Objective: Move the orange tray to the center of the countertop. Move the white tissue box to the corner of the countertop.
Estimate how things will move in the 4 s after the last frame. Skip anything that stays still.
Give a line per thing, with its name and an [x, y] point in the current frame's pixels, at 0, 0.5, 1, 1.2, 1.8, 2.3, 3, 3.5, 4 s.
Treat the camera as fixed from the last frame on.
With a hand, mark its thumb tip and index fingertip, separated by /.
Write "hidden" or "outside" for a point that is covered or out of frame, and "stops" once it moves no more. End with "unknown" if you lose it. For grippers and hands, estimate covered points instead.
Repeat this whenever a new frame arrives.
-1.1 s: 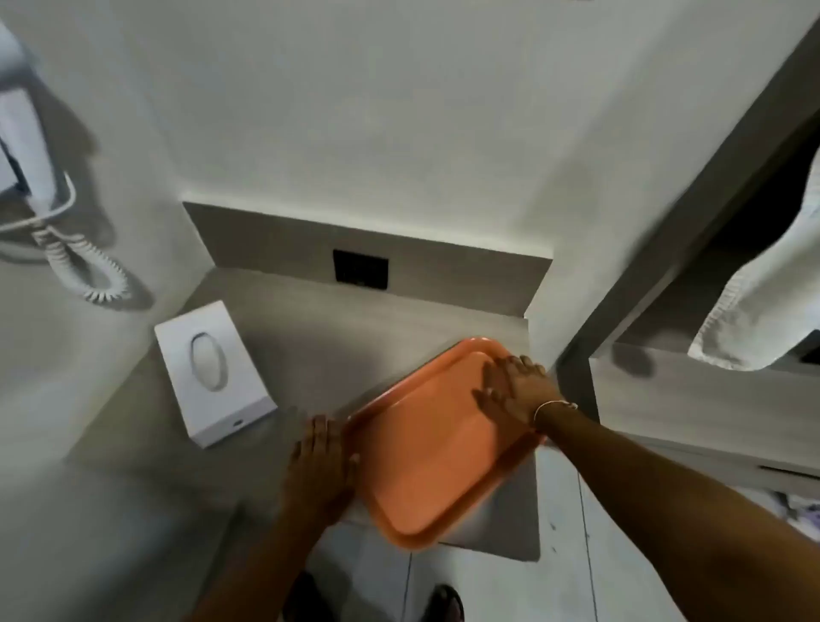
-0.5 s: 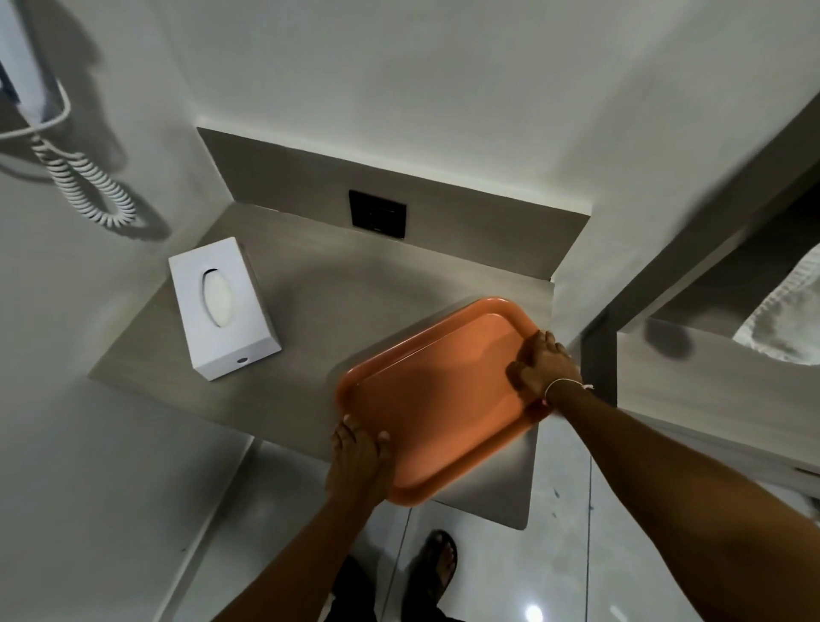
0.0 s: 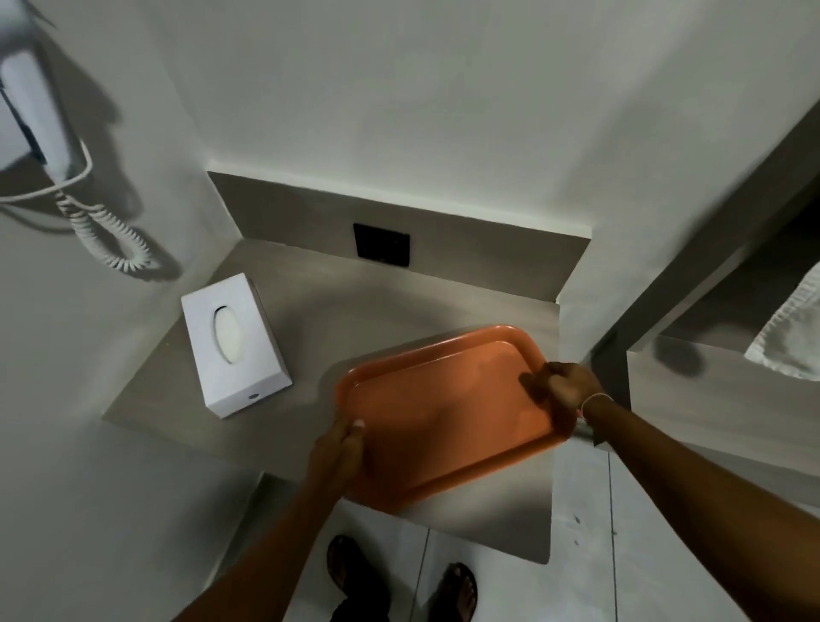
orange plastic tray: [451, 417] [430, 348] [424, 335] [420, 330] [427, 320] stops
white tissue box: [234, 344] [234, 344] [234, 344] [234, 344] [234, 344] [234, 344] [236, 344] [235, 322] [235, 283]
left hand: [359, 421]/[356, 412] [345, 306]/[349, 301] [353, 296]/[353, 299] [348, 323]/[342, 302] [350, 382]/[349, 349] [280, 344]/[268, 308] [223, 353]/[195, 330] [202, 322]/[190, 299] [203, 264]/[203, 255]
right hand: [523, 373]/[530, 375] [518, 357]/[508, 366] [503, 336]/[512, 344] [480, 354]/[506, 335] [432, 401]/[458, 372] [340, 358]/[365, 321] [247, 339]/[248, 300] [249, 339]/[260, 294] [236, 306]/[253, 268]

